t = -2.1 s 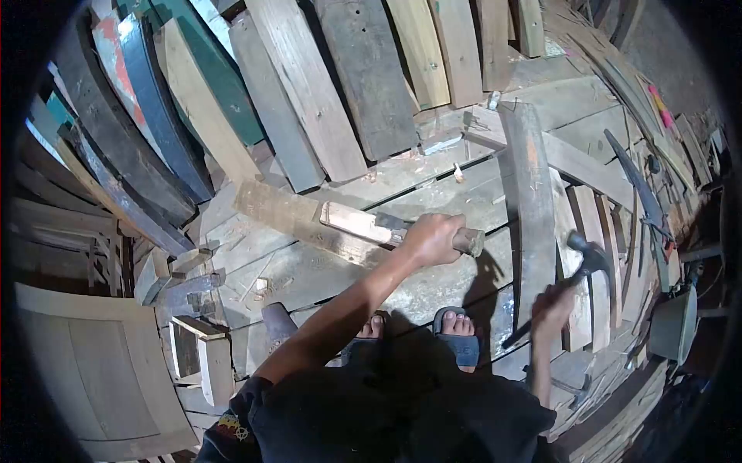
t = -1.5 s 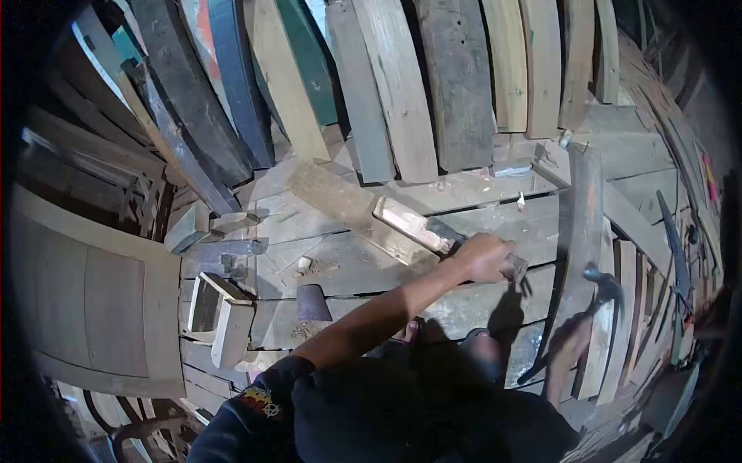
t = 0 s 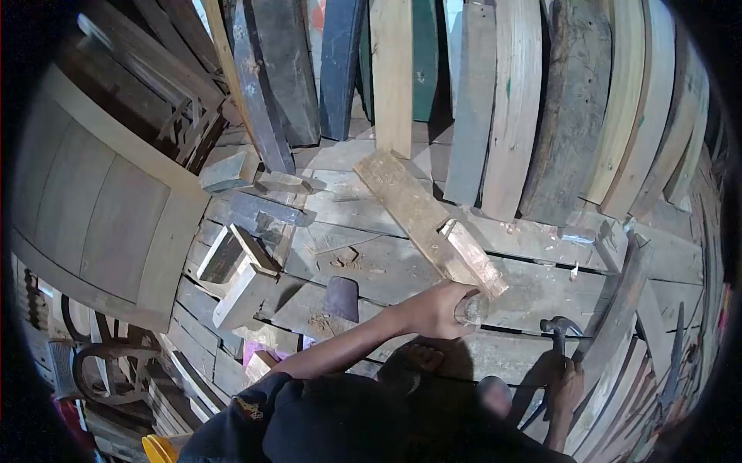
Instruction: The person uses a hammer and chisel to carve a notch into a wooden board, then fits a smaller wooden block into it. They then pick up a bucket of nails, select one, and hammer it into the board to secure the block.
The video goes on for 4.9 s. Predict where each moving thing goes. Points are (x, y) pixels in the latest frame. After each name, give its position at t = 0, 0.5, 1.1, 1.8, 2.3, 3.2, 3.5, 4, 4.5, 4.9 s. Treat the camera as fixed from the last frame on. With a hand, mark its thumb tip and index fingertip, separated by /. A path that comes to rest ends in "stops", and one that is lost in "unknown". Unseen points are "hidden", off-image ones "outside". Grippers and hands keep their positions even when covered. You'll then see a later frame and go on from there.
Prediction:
wooden-handled chisel: (470, 306) (467, 285) (447, 252) (458, 253) (466, 256) (474, 263) (485, 283) (486, 284) (486, 283) (506, 305)
dark blue-gray notched wood piece: (260, 210) (260, 210) (260, 210) (284, 221) (331, 247) (348, 219) (338, 183) (335, 175) (339, 172) (341, 170)
left hand: (473, 328)/(485, 287) (479, 311)/(480, 275) (363, 225)/(351, 190) (330, 239)/(334, 232) (365, 262)/(321, 245) (377, 241)/(337, 216) (366, 200)/(331, 180) (364, 234)/(359, 205) (372, 214)/(367, 192) (372, 215)/(365, 190)
right hand: (560, 371)/(567, 359) (539, 356)/(539, 298) (433, 272)/(435, 268) (450, 270)/(463, 260) (437, 272)/(472, 247) (448, 277)/(474, 252) (460, 296)/(487, 270) (463, 297)/(486, 271) (460, 297)/(488, 274) (490, 317)/(507, 288)

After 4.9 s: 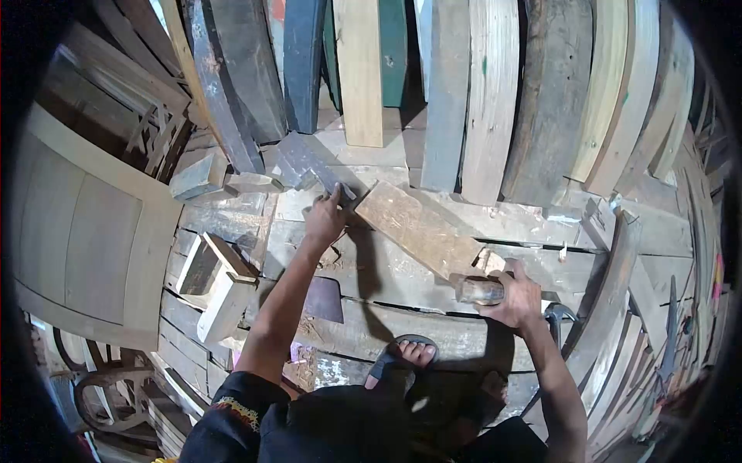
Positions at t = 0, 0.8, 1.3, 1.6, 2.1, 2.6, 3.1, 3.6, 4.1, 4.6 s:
claw hammer: (556, 330) (556, 330) (556, 330) (556, 330) (556, 330) (556, 330) (553, 342) (550, 354) (545, 366) (582, 385)
wooden-handled chisel: (496, 293) (491, 288) (564, 246) (608, 271) (507, 262) (512, 256) (600, 254) (582, 306) (579, 323) (574, 306)
notched wooden board: (427, 234) (429, 233) (449, 254) (451, 256) (454, 255) (459, 259) (484, 270) stops
left hand: (347, 209)/(338, 184) (367, 220)/(366, 189) (437, 255)/(436, 222) (429, 272)/(434, 226) (429, 281)/(453, 226) (444, 295)/(469, 229) (612, 264)/(612, 224) (593, 327)/(609, 305) (585, 356)/(607, 332) (591, 336)/(599, 315)
right hand: (481, 307)/(495, 276) (470, 301)/(483, 266) (542, 261)/(557, 254) (593, 285)/(610, 278) (501, 274)/(512, 266) (502, 266)/(513, 261) (594, 257)/(599, 238) (550, 338)/(571, 324) (548, 355)/(553, 354) (583, 389)/(571, 393)

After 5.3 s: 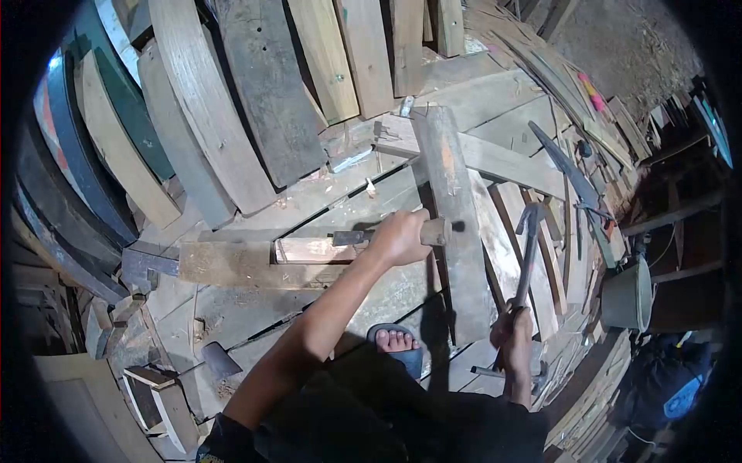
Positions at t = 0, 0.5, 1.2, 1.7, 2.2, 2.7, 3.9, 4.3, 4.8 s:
claw hammer: (525, 269) (543, 270) (580, 272) (590, 276) (533, 265) (481, 266) (486, 220) (537, 193) (469, 240)
wooden-handled chisel: (392, 235) (388, 234) (393, 235) (389, 235) (380, 236) (369, 236) (336, 217) (339, 223) (343, 229)
left hand: (424, 242)/(422, 230) (425, 238)/(419, 229) (423, 242)/(421, 230) (420, 243)/(418, 229) (412, 242)/(412, 226) (406, 245)/(400, 229) (344, 221)/(341, 209) (347, 227)/(341, 217) (352, 233)/(346, 220)
right hand: (523, 304)/(503, 308) (531, 303)/(515, 316) (560, 299)/(536, 310) (583, 295)/(559, 311) (528, 290)/(512, 309) (490, 288)/(482, 313) (494, 246)/(479, 271) (547, 232)/(523, 251) (478, 274)/(470, 300)

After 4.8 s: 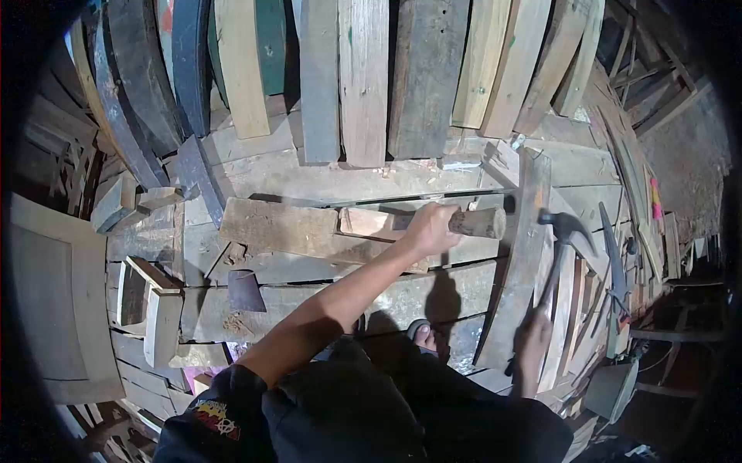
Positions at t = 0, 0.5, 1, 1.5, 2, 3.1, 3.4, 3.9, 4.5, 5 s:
claw hammer: (552, 278) (526, 275) (597, 306) (649, 343) (542, 309) (496, 276) (492, 277) (492, 262) stops
wooden-handled chisel: (446, 222) (445, 224) (444, 226) (443, 228) (440, 228) (431, 230) (431, 230) (427, 229) (414, 251) (413, 273)
left hand: (456, 230)/(455, 216) (459, 232)/(454, 221) (453, 234)/(455, 219) (452, 237)/(454, 221) (454, 238)/(456, 225) (361, 237)/(356, 204) (362, 235)/(354, 209) (358, 231)/(355, 209) (359, 235)/(353, 215) (360, 235)/(354, 215)
right hand: (546, 307)/(529, 326) (521, 314)/(511, 331) (573, 329)/(557, 320) (623, 348)/(600, 341) (538, 330)/(522, 350) (498, 312)/(509, 315) (501, 305)/(513, 301) (445, 244)/(450, 223) (443, 283)/(434, 254) (432, 293)/(420, 281)

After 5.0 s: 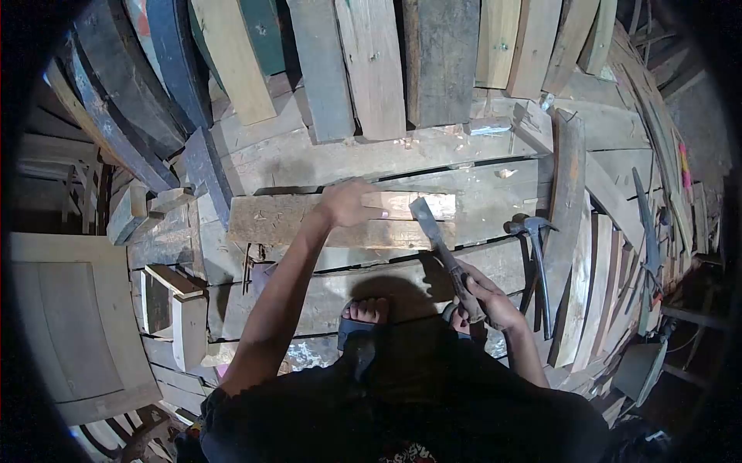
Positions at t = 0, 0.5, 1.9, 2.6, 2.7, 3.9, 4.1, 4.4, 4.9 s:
wooden-handled chisel: (448, 258) (512, 206) (454, 233) (463, 234) (470, 232) (495, 221) (514, 213) (503, 227) (497, 226)
small pale wooden block: (403, 206) (408, 206) (405, 206) (410, 207) (407, 207) (419, 190) (412, 187) stops
left hand: (385, 215)/(377, 193) (386, 214)/(380, 194) (384, 204)/(381, 194) (386, 217)/(379, 192) (387, 217)/(379, 192) (379, 195)/(377, 160) (341, 214)/(335, 175) (303, 257)/(301, 187) (292, 238)/(288, 202)
right hand: (468, 278)/(454, 264) (498, 244)/(514, 226) (461, 272)/(466, 243) (484, 266)/(485, 240) (487, 266)/(488, 239) (499, 262)/(507, 236) (508, 254)/(520, 228) (503, 264)/(514, 239) (498, 271)/(511, 243)

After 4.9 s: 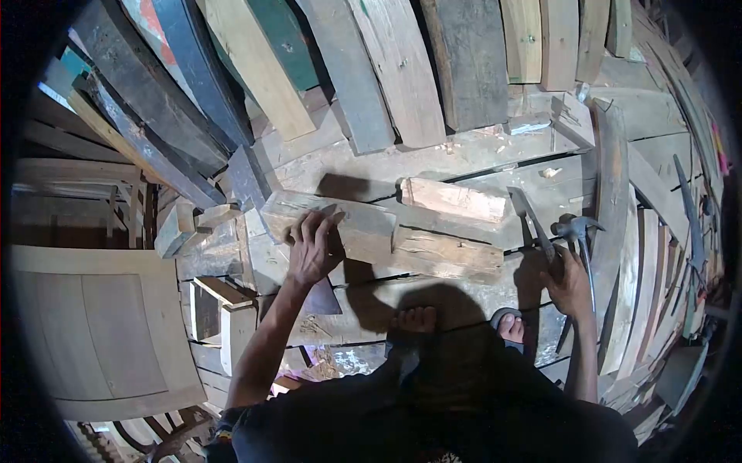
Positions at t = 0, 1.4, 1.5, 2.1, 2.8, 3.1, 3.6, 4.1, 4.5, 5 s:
wooden-handled chisel: (540, 231) (539, 206) (532, 201) (537, 219) stops
notched wooden board: (383, 238) (387, 227) (385, 230) (381, 228) (376, 232) (384, 239) (406, 234) (404, 231) (411, 235) (428, 238)
small pale wooden block: (453, 200) (453, 200) (453, 200) (434, 186) (430, 226) (445, 224) (479, 227) (493, 231) (501, 239) (520, 243)
left hand: (339, 249)/(333, 215) (364, 258)/(346, 208) (367, 260)/(347, 210) (394, 254)/(373, 209) (388, 251)/(378, 205) (434, 254)/(436, 199) (452, 240)/(451, 204) (460, 239)/(452, 211) (467, 245)/(458, 219) (460, 248)/(456, 198)
right hand: (545, 277)/(558, 246) (544, 229)/(551, 203) (516, 203)/(523, 177) (453, 204)/(452, 165) (460, 243)/(463, 203) (460, 245)/(462, 203) (462, 244)/(468, 204) (465, 241)/(465, 200) (465, 247)/(465, 199) (624, 293)/(641, 278)

